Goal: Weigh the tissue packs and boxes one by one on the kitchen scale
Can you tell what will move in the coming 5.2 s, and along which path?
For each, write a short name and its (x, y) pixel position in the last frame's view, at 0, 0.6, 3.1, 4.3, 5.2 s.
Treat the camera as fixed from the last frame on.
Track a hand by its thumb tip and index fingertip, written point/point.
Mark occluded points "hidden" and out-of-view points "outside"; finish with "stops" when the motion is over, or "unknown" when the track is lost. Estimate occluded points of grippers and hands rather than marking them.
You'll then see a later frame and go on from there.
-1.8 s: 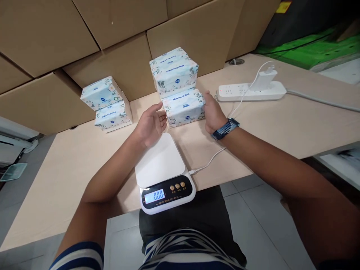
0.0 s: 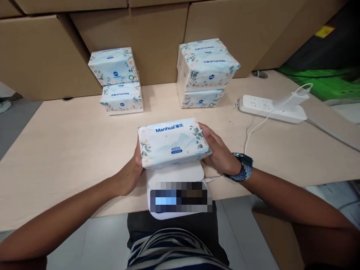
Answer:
floral Manhua tissue pack: (173, 143) (172, 146) (179, 146) (122, 86) (125, 87)
left hand: (139, 155)/(158, 131) (132, 154)/(146, 131) (123, 149)/(127, 122) (72, 73)/(99, 73) (68, 59)/(94, 61)
right hand: (203, 128)/(185, 123) (202, 126)/(182, 131) (204, 132)/(204, 111) (135, 98)/(130, 73) (135, 53)/(118, 68)

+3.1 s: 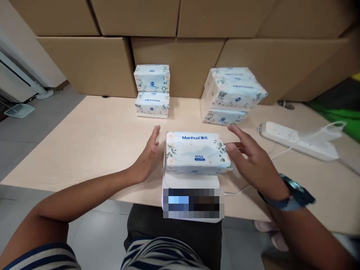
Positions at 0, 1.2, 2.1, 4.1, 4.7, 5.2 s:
floral Manhua tissue pack: (197, 152) (154, 91) (155, 92) (154, 87) stops
floral Manhua tissue pack: (238, 94) (238, 94) (238, 94) (205, 125) (193, 147) (199, 151)
left hand: (152, 141)/(155, 121) (124, 75)/(139, 77) (120, 64)/(137, 68) unknown
right hand: (226, 143)/(227, 126) (164, 103)/(165, 82) (176, 67)/(155, 76) (289, 163)/(239, 119) (244, 138)/(214, 122) (240, 153)/(219, 128)

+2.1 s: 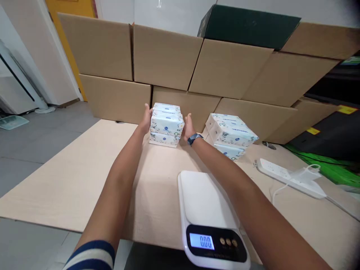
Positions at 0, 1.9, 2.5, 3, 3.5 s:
floral Manhua tissue pack: (167, 124) (174, 121) stops
floral Manhua tissue pack: (235, 134) (216, 156) (205, 177) (211, 182) (211, 180)
right hand: (190, 109)/(170, 112) (311, 197)/(253, 155) (259, 172)/(225, 155) (260, 186)/(230, 160) (261, 183)/(229, 159)

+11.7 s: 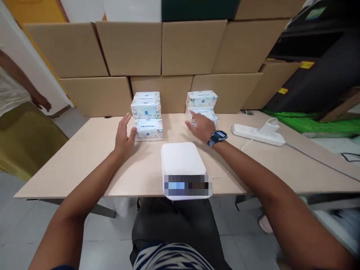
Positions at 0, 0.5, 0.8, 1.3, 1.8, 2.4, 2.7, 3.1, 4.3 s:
floral Manhua tissue pack: (207, 116) (202, 125) (198, 132) (190, 145) (191, 144) stops

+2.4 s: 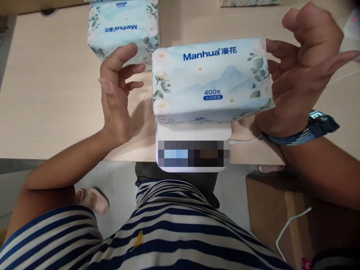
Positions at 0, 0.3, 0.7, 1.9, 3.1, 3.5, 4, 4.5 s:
floral Manhua tissue pack: (211, 80) (211, 80) (211, 80) (211, 80) (211, 80) (211, 80) hidden outside
left hand: (97, 73)/(135, 49) (77, 91)/(134, 50) (99, 80)/(135, 49) (99, 96)/(133, 49) (105, 94)/(139, 51) (132, 109)/(134, 61) unknown
right hand: (359, 54)/(299, 13) (342, 48)/(292, 14) (342, 56)/(287, 20) (331, 56)/(284, 25) (328, 54)/(282, 26) outside/(313, 12) unknown

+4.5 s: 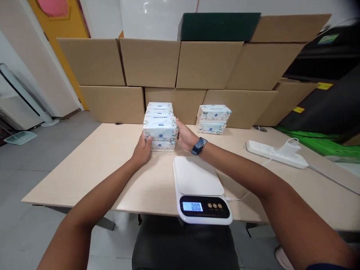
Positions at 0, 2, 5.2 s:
floral Manhua tissue pack: (214, 113) (213, 159) (211, 160)
left hand: (152, 135)/(152, 129) (184, 170)/(184, 155) (171, 152)/(179, 167)
right hand: (175, 118)/(162, 119) (248, 171)/(234, 150) unknown

